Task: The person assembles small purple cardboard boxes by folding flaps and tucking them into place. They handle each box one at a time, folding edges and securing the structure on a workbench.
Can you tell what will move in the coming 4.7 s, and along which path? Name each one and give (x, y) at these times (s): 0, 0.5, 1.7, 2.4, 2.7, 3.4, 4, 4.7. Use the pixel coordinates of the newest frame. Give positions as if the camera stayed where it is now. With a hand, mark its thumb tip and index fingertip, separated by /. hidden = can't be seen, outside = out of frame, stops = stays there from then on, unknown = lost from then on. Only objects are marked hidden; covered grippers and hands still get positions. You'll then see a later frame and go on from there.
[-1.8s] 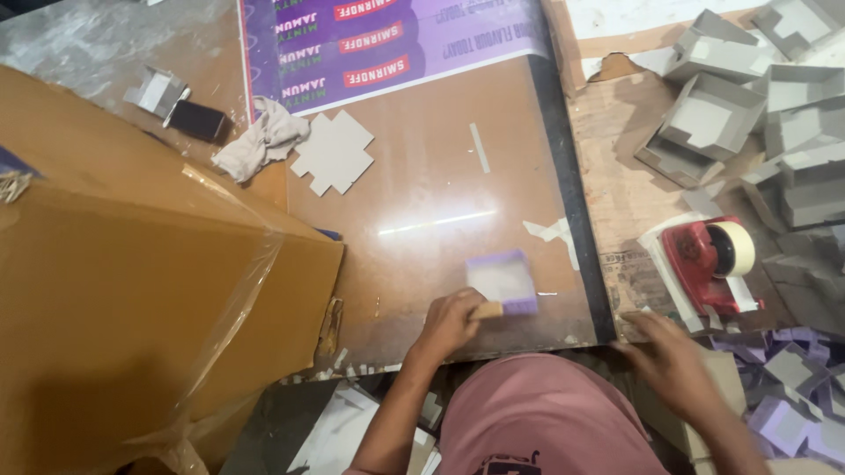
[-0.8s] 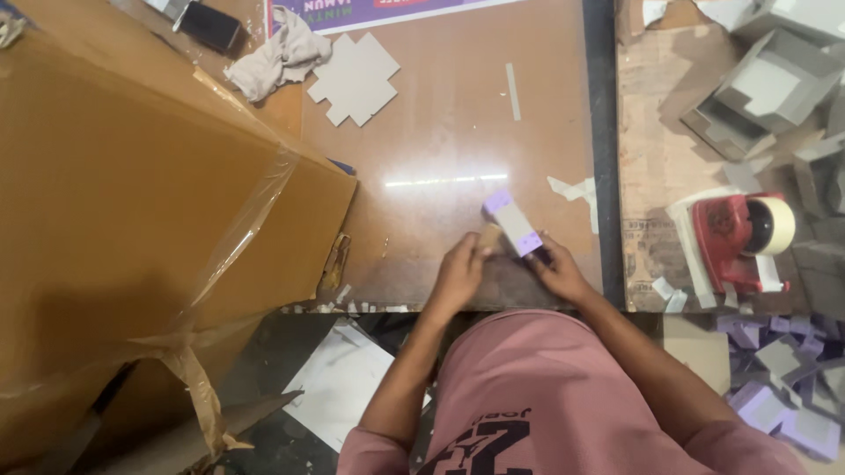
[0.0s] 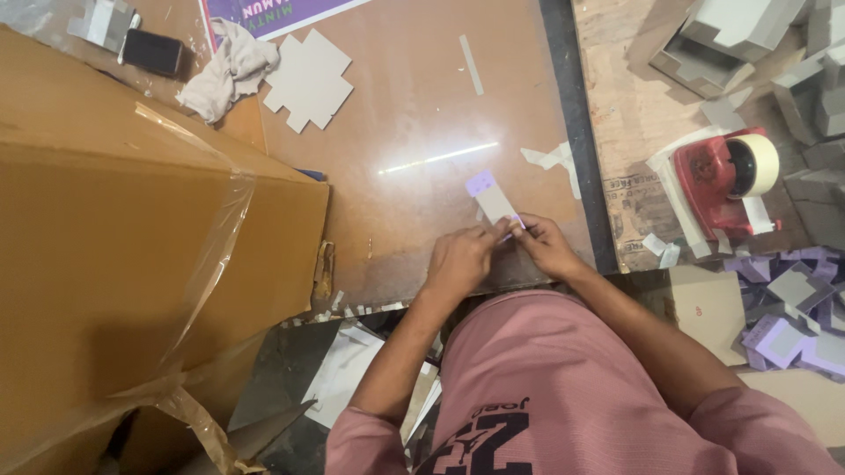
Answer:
small purple cardboard box: (496, 206) (486, 208) (490, 221) (486, 213) (484, 216) (464, 212) (476, 212) (480, 211)
small flat tan smoothing tool: (506, 230) (490, 223) (464, 190) (470, 192) (466, 188) (452, 207) (455, 174) (460, 173)
left hand: (485, 242)/(506, 217) (476, 237)/(491, 210) (454, 211)/(460, 179) (463, 219)/(467, 187) (458, 210)/(460, 189) (450, 219)/(443, 194) (447, 189)/(455, 166) (448, 188)/(456, 162)
right hand: (514, 230)/(502, 229) (505, 228)/(496, 229) (508, 245)/(501, 238) (503, 233)/(494, 223) (503, 238)/(494, 232) (470, 233)/(459, 211) (489, 249)/(476, 224) (494, 237)/(483, 232)

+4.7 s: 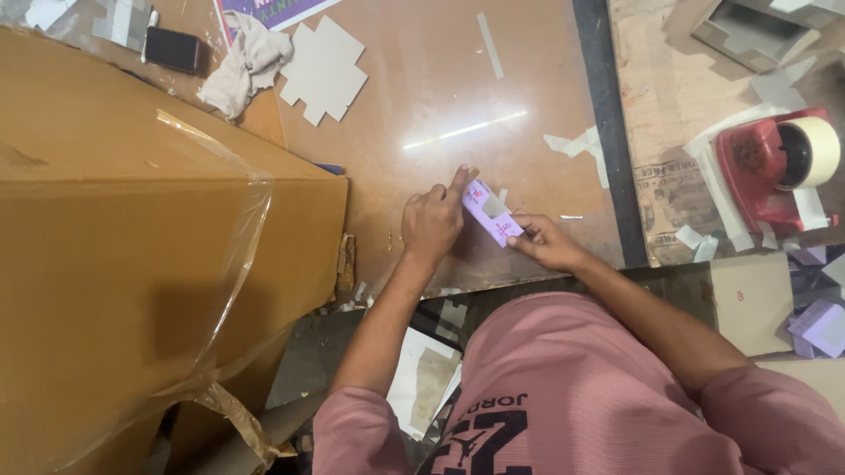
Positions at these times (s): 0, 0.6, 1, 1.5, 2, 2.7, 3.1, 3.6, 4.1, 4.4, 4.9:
small purple cardboard box: (491, 214) (492, 220) (489, 218) (484, 213) (482, 204) (469, 206) (465, 209) (471, 210) (475, 212) (466, 197) (452, 214)
small flat tan smoothing tool: (469, 177) (467, 195) (466, 202) (458, 191) (461, 191) (460, 198) (451, 200) (448, 184) (455, 194) (486, 229) (442, 212)
left hand: (456, 192)/(463, 166) (462, 210)/(460, 185) (459, 223)/(460, 194) (451, 215)/(451, 186) (458, 214)/(459, 186) (454, 215)/(464, 192) (447, 226)/(453, 204) (444, 200)/(440, 176) (446, 210)/(456, 183) (468, 247)/(479, 219) (442, 237)/(440, 212)
right hand: (507, 238)/(495, 232) (504, 240)/(494, 233) (503, 238)/(493, 231) (499, 233)/(489, 221) (498, 229)/(488, 217) (493, 224)/(481, 217) (491, 229)/(482, 224) (489, 226)/(477, 218) (490, 225)/(479, 214) (489, 219)/(483, 222) (478, 237)/(471, 234)

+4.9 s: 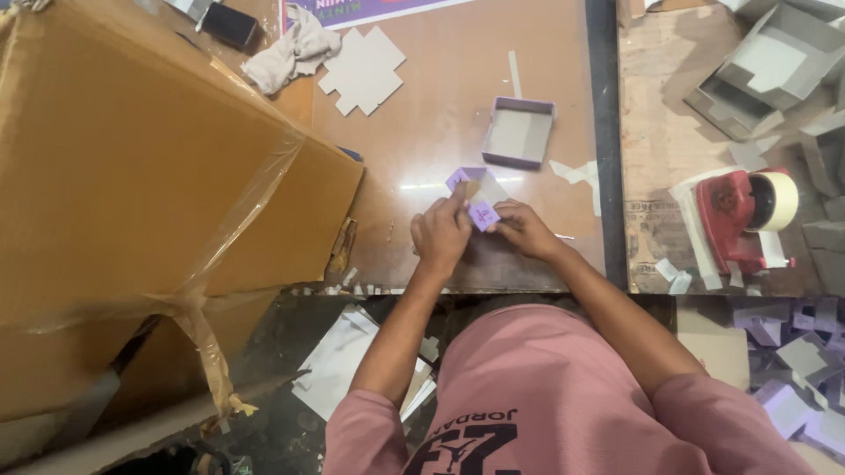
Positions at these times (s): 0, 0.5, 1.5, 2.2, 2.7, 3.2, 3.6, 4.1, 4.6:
small purple cardboard box: (477, 198) (496, 213) (515, 203) (515, 194) (509, 196) (539, 221) (549, 224) (545, 212) (535, 207)
small flat tan smoothing tool: (470, 190) (453, 202) (501, 167) (528, 200) (502, 187) (492, 176) (541, 187) (545, 194) (536, 189)
left hand: (465, 213)/(468, 189) (457, 211)/(448, 190) (483, 183)/(495, 157) (513, 213)/(531, 185) (492, 202)/(509, 177) (487, 188)/(487, 166) (522, 198)/(536, 176) (523, 208)/(540, 184) (526, 200)/(538, 175)
right hand: (494, 228)/(489, 224) (467, 200)/(473, 205) (527, 228)/(519, 221) (531, 220)/(524, 217) (530, 217)/(521, 214) (548, 204)/(537, 201) (538, 210)/(531, 204) (538, 230)/(533, 194) (547, 241)/(542, 233)

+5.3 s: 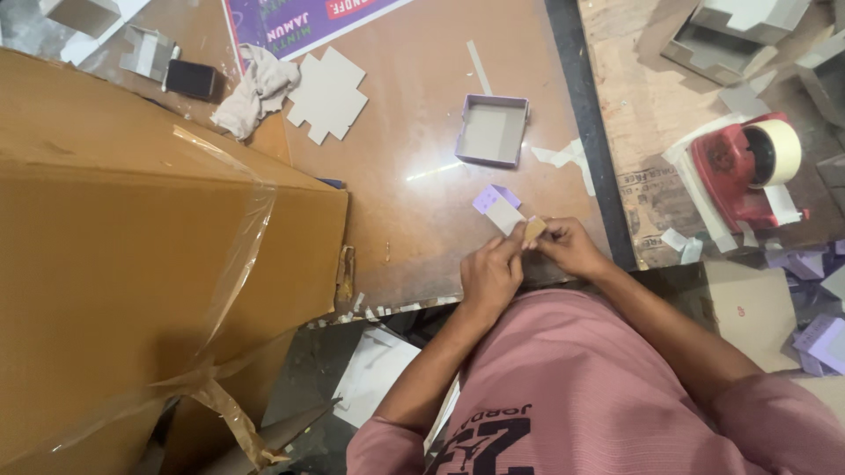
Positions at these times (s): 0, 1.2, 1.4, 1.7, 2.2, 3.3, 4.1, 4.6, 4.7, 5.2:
small purple cardboard box: (507, 218) (507, 249) (495, 228) (496, 236) (495, 231) (793, 296) stops
small purple cardboard box: (492, 129) (492, 129) (492, 129) (492, 129) (492, 129) (492, 129) (497, 212) stops
small flat tan smoothing tool: (533, 230) (499, 210) (509, 233) (489, 209) (499, 224) (505, 207) (457, 193) (506, 220) (522, 228) (510, 224)
left hand: (509, 249)/(518, 219) (488, 222)/(487, 203) (498, 249)/(505, 226) (481, 237)/(483, 210) (493, 232)/(494, 208) (503, 218)/(497, 199) (450, 212)/(448, 185) (497, 242)/(509, 213) (505, 249)/(517, 220) (496, 246)/(499, 212)
right hand: (526, 241)/(520, 239) (533, 267)/(525, 248) (530, 245)/(523, 236) (530, 246)/(521, 239) (532, 243)/(526, 235) (661, 268)/(672, 241) (501, 223)/(499, 228) (520, 237)/(511, 228) stops

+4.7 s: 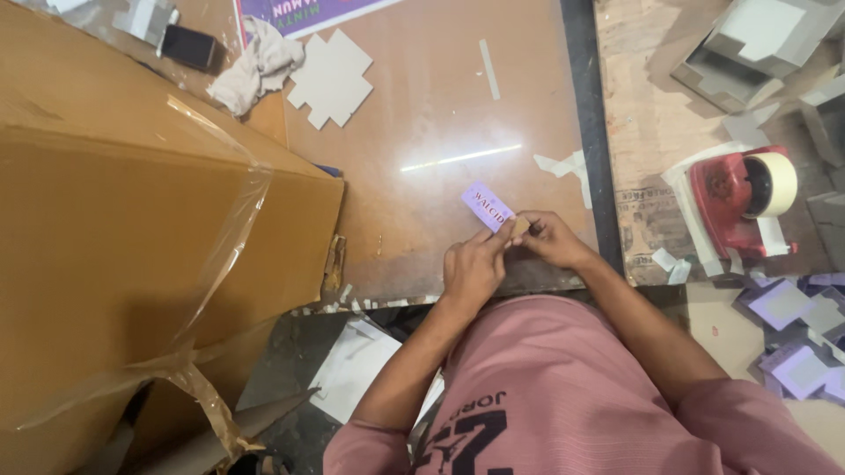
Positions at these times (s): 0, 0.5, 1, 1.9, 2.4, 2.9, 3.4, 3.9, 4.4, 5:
small purple cardboard box: (492, 210) (487, 214) (511, 197) (509, 209) (508, 206) (495, 212) (497, 213) (491, 206) (494, 203) (492, 211)
small flat tan smoothing tool: (518, 228) (506, 223) (499, 212) (490, 184) (511, 214) (495, 210) (481, 186) (460, 182) (505, 224) (485, 172)
left hand: (498, 248)/(513, 220) (490, 244)/(496, 210) (485, 231)/(492, 204) (480, 214)/(489, 182) (489, 218)/(504, 190) (479, 230)/(490, 204) (470, 216)/(477, 185) (449, 193)/(454, 167) (485, 240)/(498, 213) (462, 191)/(474, 162)
right hand: (513, 238)/(505, 230) (510, 235)/(503, 229) (515, 238)/(510, 216) (528, 229)/(515, 217) (529, 227)/(515, 215) (518, 249)/(507, 230) (513, 231)/(503, 222) (519, 233)/(510, 214) (511, 232)/(503, 228) (512, 235)/(512, 204)

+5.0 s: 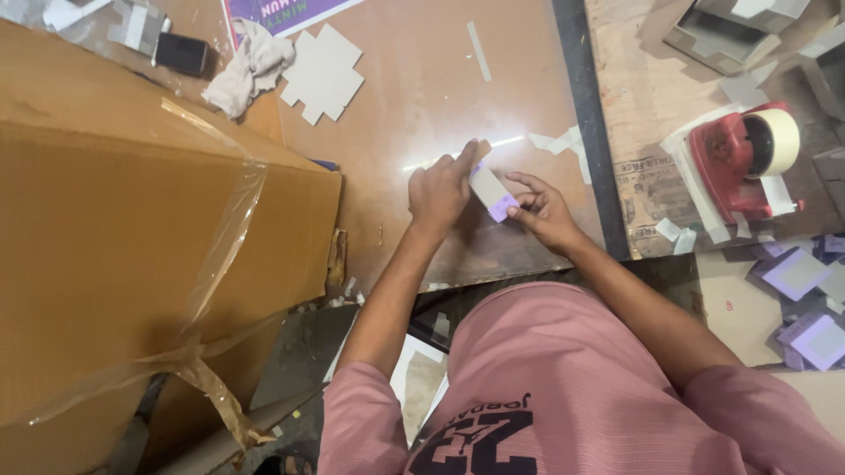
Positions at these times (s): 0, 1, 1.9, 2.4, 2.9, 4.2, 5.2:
small purple cardboard box: (491, 191) (502, 213) (503, 190) (500, 196) (506, 207) (509, 205) (462, 236)
small flat tan smoothing tool: (481, 150) (474, 188) (469, 196) (516, 232) (525, 181) (508, 159) (410, 211)
left hand: (458, 171)/(468, 141) (464, 194)/(478, 181) (463, 214)/(467, 193) (499, 242)/(513, 226) (503, 196)/(518, 180) (508, 171)/(507, 157) (414, 205)/(415, 203)
right hand: (511, 213)/(510, 183) (523, 249)/(518, 170) (502, 237)/(549, 164) (505, 244)/(547, 166) (514, 250)/(544, 166) (513, 252)/(544, 169) (503, 277)/(482, 270)

